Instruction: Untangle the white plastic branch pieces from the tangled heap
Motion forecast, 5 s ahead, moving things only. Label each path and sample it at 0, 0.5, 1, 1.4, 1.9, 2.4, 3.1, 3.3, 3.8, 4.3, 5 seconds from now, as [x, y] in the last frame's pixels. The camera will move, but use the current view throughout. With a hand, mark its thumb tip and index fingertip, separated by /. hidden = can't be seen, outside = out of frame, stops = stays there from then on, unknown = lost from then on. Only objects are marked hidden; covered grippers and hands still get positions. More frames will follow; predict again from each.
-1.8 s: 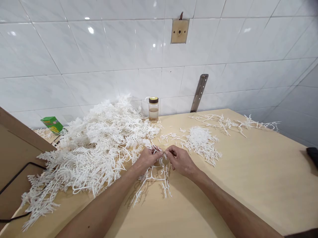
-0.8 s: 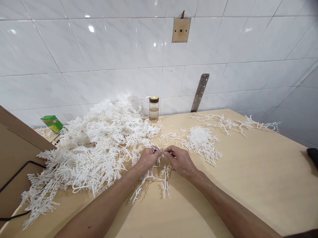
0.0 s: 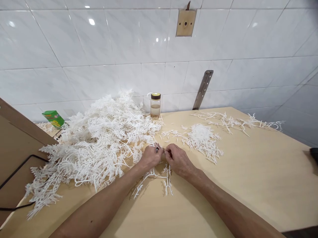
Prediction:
white plastic branch: [156, 171] [159, 173] [157, 170] [156, 170] [157, 171] [158, 171] [161, 172] [160, 172] [159, 171] [160, 170] [163, 172]
right hand: [167, 152]/[167, 155] [170, 152]/[170, 154] [187, 143]/[187, 143] [169, 149]/[165, 150] [167, 150]/[168, 154] [168, 152]/[169, 156] [190, 141]/[189, 141] [176, 145]/[174, 143] [168, 147]/[167, 148] [168, 149]/[168, 152] [184, 142]/[184, 145]

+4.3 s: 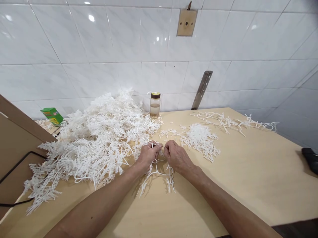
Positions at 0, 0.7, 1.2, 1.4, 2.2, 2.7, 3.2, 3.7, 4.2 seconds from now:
left hand: [164, 144]/[158, 152] [165, 144]/[164, 149] [162, 140]/[166, 144] [164, 141]/[166, 149] [169, 149]/[161, 156] [167, 146]/[161, 155] [168, 148]/[162, 157] stops
right hand: [166, 148]/[167, 151] [182, 141]/[182, 144] [166, 145]/[165, 148] [167, 147]/[167, 150] [172, 142]/[173, 147] [170, 150]/[171, 153] [171, 146]/[167, 149] [170, 145]/[167, 149] [171, 148]/[168, 148]

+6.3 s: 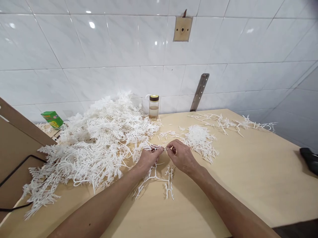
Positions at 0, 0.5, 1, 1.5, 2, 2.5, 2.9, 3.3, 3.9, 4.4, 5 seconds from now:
left hand: [165, 148]/[158, 157] [166, 149]/[163, 150] [163, 145]/[158, 154] [164, 145]/[159, 154] [165, 148]/[160, 155] [165, 147]/[159, 155] [166, 148]/[158, 156] [165, 147]/[158, 156] [165, 147]/[159, 157] [164, 146]/[162, 152] [163, 145]/[161, 153]
right hand: [169, 149]/[168, 150] [175, 145]/[172, 147] [172, 143]/[170, 145] [166, 147]/[165, 149] [167, 149]/[166, 150] [184, 142]/[183, 143] [164, 150]/[166, 155] stops

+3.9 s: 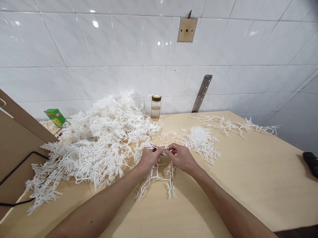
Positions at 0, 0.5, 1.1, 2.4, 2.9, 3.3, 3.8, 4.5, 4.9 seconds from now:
left hand: [167, 147]/[160, 157] [166, 146]/[164, 152] [165, 145]/[163, 153] [166, 146]/[162, 156] stops
right hand: [167, 151]/[167, 153] [165, 150]/[168, 155] [166, 150]/[169, 155] [174, 145]/[174, 148] [166, 151]/[166, 153] [165, 152]/[166, 156] [170, 151]/[171, 154] [166, 150]/[166, 152] [165, 152]/[164, 155]

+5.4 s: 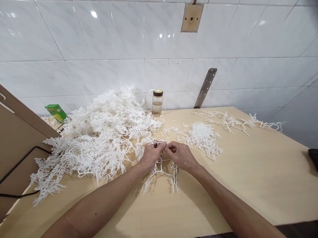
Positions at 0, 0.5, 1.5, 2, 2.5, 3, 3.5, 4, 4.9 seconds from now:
white plastic branch: [162, 167] [158, 166] [162, 184] [166, 173] [167, 169] [184, 164] [179, 156] [173, 163] [166, 165]
left hand: [168, 142]/[162, 151] [166, 140]/[161, 149] [185, 164]/[180, 176] [177, 151]/[174, 152] [170, 145]/[172, 148] [161, 135]/[164, 145] [157, 123]/[159, 131] [178, 138]/[175, 140] [172, 143]/[169, 147]
right hand: [166, 148]/[167, 153] [164, 157]/[164, 161] [170, 149]/[170, 148] [174, 142]/[178, 143] [177, 141]/[180, 140] [193, 134]/[193, 132] [194, 132]/[194, 129] [175, 144]/[176, 140] [175, 146]/[176, 145]

